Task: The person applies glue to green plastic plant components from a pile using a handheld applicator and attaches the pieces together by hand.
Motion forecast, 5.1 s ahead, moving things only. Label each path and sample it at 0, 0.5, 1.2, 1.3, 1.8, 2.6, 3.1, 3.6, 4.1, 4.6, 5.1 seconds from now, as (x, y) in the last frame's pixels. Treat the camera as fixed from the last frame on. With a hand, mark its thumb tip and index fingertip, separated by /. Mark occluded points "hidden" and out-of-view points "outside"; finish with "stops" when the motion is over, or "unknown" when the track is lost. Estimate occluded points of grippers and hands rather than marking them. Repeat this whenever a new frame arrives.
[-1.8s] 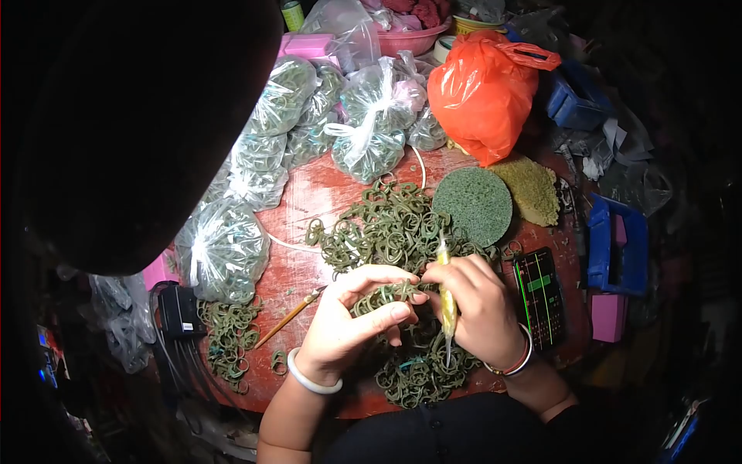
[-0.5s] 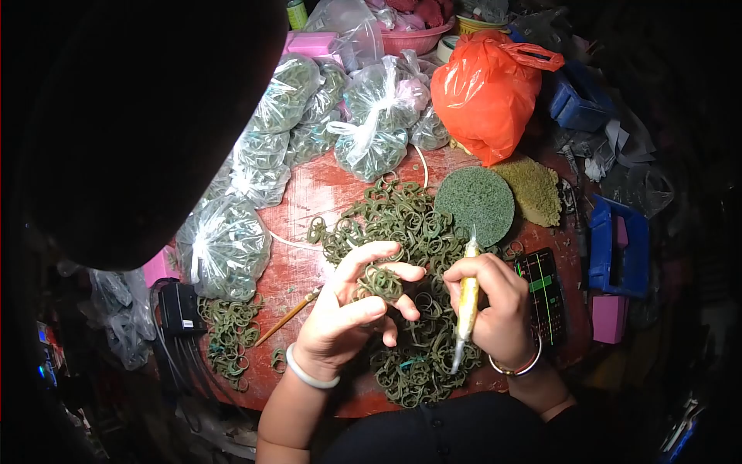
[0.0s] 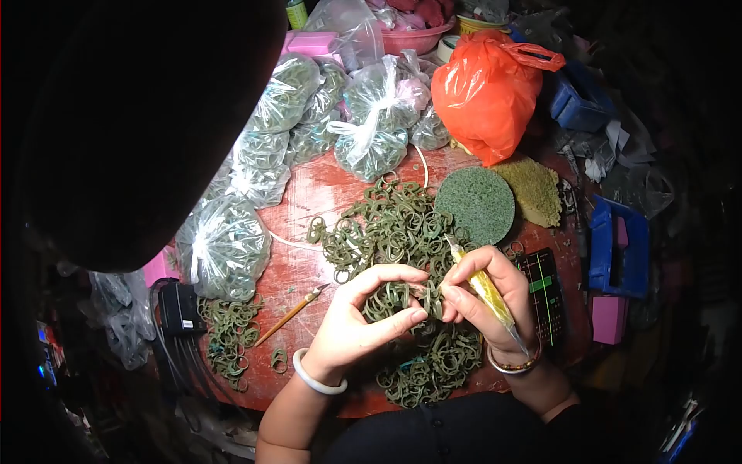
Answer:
yellow tape-wrapped hand tool: (488, 295) (475, 301) (484, 298) (491, 291) (490, 291) (487, 302) (468, 279) (448, 284) (449, 286) (457, 313) (494, 302)
bunch of green plastic rings: (387, 302) (385, 299) (383, 299) (382, 299) (359, 299) hidden hidden hidden hidden hidden hidden
bunch of green plastic rings: hidden hidden hidden hidden hidden hidden (399, 288) (393, 285) (377, 287) (392, 309) (385, 300)
green plastic ring with star: hidden hidden hidden hidden hidden hidden hidden hidden hidden (425, 306) (403, 291)
left hand: (422, 317)/(419, 276) (415, 310)/(412, 276) (415, 309)/(408, 277) (415, 309)/(409, 276) (343, 281)/(369, 260) (303, 310)/(281, 282) (406, 306)/(403, 257) (399, 300)/(389, 243) (387, 282)/(391, 264) (419, 316)/(425, 286) (399, 305)/(411, 268)
right hand: (449, 291)/(455, 278) (436, 299)/(445, 283) (440, 294)/(453, 277) (451, 282)/(463, 267) (451, 282)/(460, 270) (444, 296)/(458, 279) (450, 277)/(454, 254) (447, 279)/(443, 264) (448, 276)/(447, 267) (431, 309)/(440, 296) (458, 308)/(456, 275)

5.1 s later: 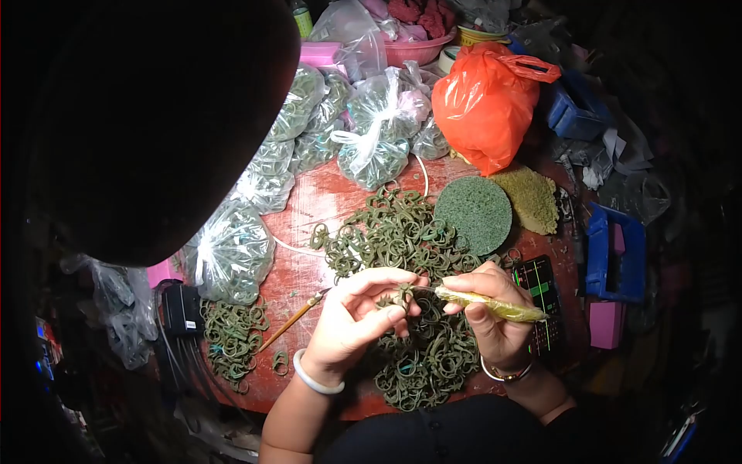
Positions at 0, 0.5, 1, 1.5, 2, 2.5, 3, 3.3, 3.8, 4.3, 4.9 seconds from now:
yellow tape-wrapped hand tool: (489, 305) (498, 290) (469, 319) (474, 318) (463, 315) (488, 299) (483, 301) (469, 326) (502, 306) (494, 316) (484, 326)
green plastic ring with star: (402, 295) (392, 290) (388, 291) (401, 300) (418, 305) (406, 297) (400, 300) (394, 301) (410, 300) (416, 307) (405, 310)
left hand: (399, 308)/(410, 273) (381, 293)/(401, 268) (371, 290)/(400, 269) (389, 296)/(401, 275) (429, 323)/(417, 284) (387, 297)/(406, 270) (374, 294)/(406, 278) (365, 288)/(403, 281) (400, 312)/(412, 282) (423, 327)/(420, 290) (423, 326)/(422, 294)
right hand: (455, 310)/(453, 279) (467, 288)/(467, 273) (429, 319)/(433, 292) (430, 306)/(431, 282) (435, 298)/(434, 286) (462, 312)/(451, 286) (448, 312)/(444, 294) (429, 326)/(432, 306) (463, 307)/(465, 284) (445, 310)/(452, 299) (430, 321)/(437, 309)

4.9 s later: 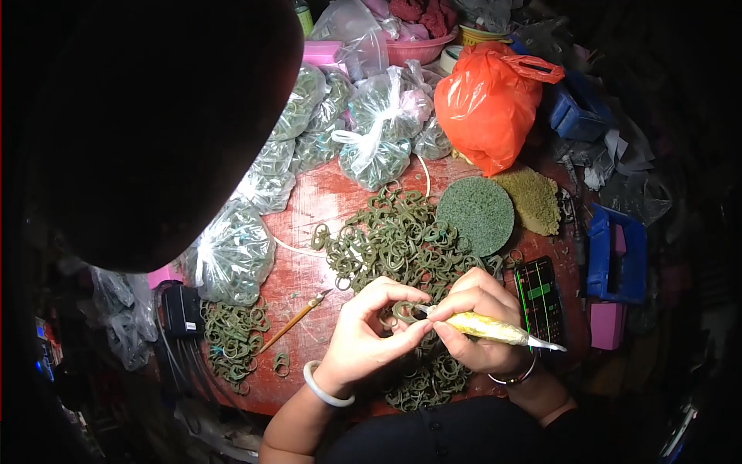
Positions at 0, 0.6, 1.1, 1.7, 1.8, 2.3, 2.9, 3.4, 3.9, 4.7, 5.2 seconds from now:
yellow tape-wrapped hand tool: (487, 328) (496, 308) (491, 325) (479, 305) (476, 310) (479, 336) (461, 362) (470, 356) (506, 336) (472, 301) (480, 302)
bunch of green plastic rings: (394, 317) (392, 310) (391, 311) (409, 315) (409, 318) (388, 309) (392, 316) (386, 310) (388, 296) (389, 311) (392, 309)
green plastic ring with star: (408, 312) (405, 306) (405, 306) (428, 307) (427, 315) (412, 290) (412, 297) (402, 290) hidden hidden hidden
left hand: (426, 328)/(424, 296) (418, 323)/(421, 290) (420, 322)/(421, 288) (416, 314)/(429, 286) (420, 321)/(436, 297) (416, 312)/(409, 266) (418, 314)/(402, 273) (413, 309)/(400, 270) (396, 300)/(390, 273) (421, 309)/(416, 274) (398, 297)/(416, 271)
right hand: (433, 323)/(440, 311) (447, 309)/(452, 300) (436, 316)/(439, 306) (442, 302)/(446, 288) (441, 309)/(443, 294) (453, 327)/(455, 306) (420, 348)/(430, 316) (429, 346)/(447, 316) (457, 320)/(462, 290) (439, 299)/(442, 282) (502, 322)/(455, 270)

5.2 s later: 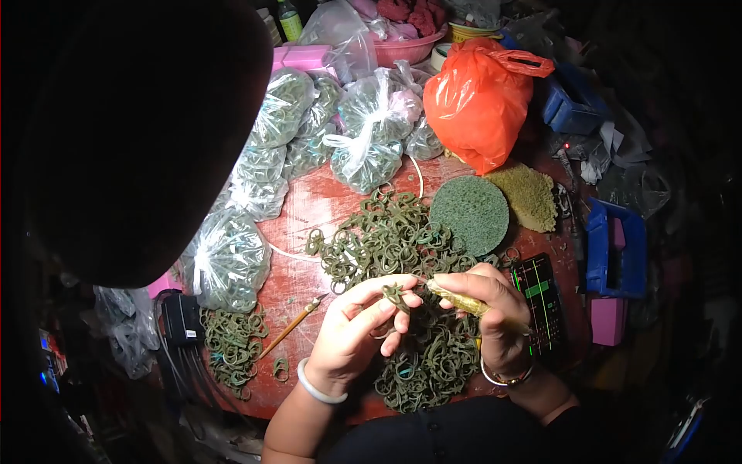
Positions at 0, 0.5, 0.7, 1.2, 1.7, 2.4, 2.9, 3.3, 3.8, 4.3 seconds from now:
yellow tape-wrapped hand tool: (471, 305) (486, 299) (493, 288) (457, 300) (470, 299) (486, 314) (485, 306) (484, 304) (479, 335) (475, 339)
bunch of green plastic rings: (385, 313) (385, 316) (379, 309) (367, 304) (371, 308) (368, 316) (377, 320) (385, 325) (377, 315) (377, 319)
left hand: (391, 300)/(408, 274) (391, 304)/(410, 277) (374, 301)/(394, 270) (392, 300)/(391, 292) (402, 303)/(396, 286) (400, 308)/(392, 304) (408, 314)/(404, 306) (415, 339)/(410, 316) (414, 326)/(401, 287) (417, 329)/(405, 291)
right hand: (493, 326)/(447, 273) (455, 299)/(452, 283) (455, 278)/(449, 265) (437, 289)/(437, 275) (439, 296)/(439, 282) (440, 299)/(445, 274) (443, 290)/(443, 268) (434, 307)/(429, 290) (439, 321)/(439, 302) (435, 329)/(437, 304)

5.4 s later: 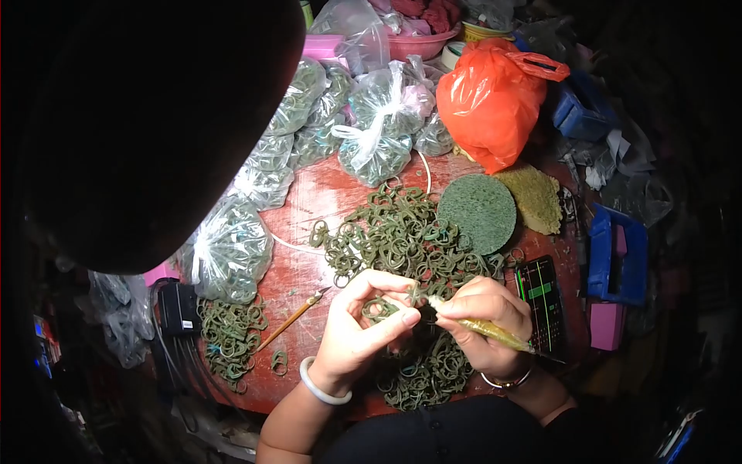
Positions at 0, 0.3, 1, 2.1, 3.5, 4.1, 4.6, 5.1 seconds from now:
yellow tape-wrapped hand tool: (485, 328) (488, 320) (509, 300) (471, 320) (443, 311) (478, 298) (478, 306) (482, 322)
bunch of green plastic rings: (378, 310) (380, 306) (382, 305) (396, 312) (370, 303) (391, 310) (383, 310) (381, 312)
teal-green plastic ring: hidden hidden hidden hidden (408, 293) (430, 296) (403, 293) (396, 291)
left hand: (412, 317)/(406, 285) (404, 307)/(416, 273) (403, 307)/(411, 270) (431, 328)/(424, 286) (385, 293)/(388, 285) (422, 314)/(420, 289) (390, 303)/(407, 266) (380, 299)/(400, 267)
right hand: (436, 320)/(445, 304) (448, 316)/(460, 296) (470, 290)/(470, 268) (440, 309)/(449, 296) (425, 310)/(427, 297) (447, 295)/(454, 284) (488, 332)/(454, 272) (437, 320)/(443, 294)

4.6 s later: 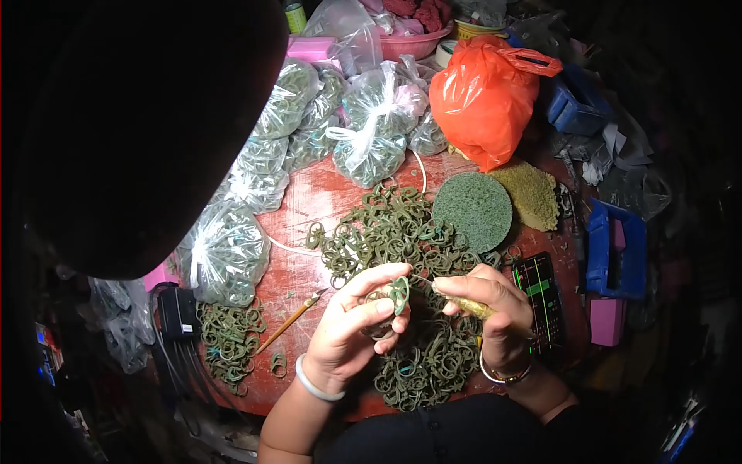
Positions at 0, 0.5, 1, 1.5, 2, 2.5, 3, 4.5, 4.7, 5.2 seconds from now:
yellow tape-wrapped hand tool: (473, 305) (477, 321) (436, 301) (458, 314) (468, 313) (493, 312) (494, 311) (475, 306) (475, 303) (501, 296)
green plastic ring: hidden hidden (409, 290) (421, 299) (424, 312) (404, 295) (409, 297) (424, 300) (401, 286) hidden
left hand: (386, 304)/(402, 267) (375, 299)/(396, 267) (358, 310)/(372, 301) (415, 311)/(410, 283) (422, 328)/(424, 300) (404, 313)/(406, 284) (410, 318)/(410, 285) (423, 319)/(418, 288) (403, 308)/(400, 285) (396, 309)/(400, 272)
right hand: (483, 331)/(448, 271) (433, 320)/(438, 294) (424, 298)/(415, 281) (443, 304)/(438, 297) (436, 311)/(444, 300) (458, 311)/(457, 273) (447, 315)/(451, 292) (436, 304)/(444, 285) (490, 315)/(451, 263) (465, 274)/(466, 253)

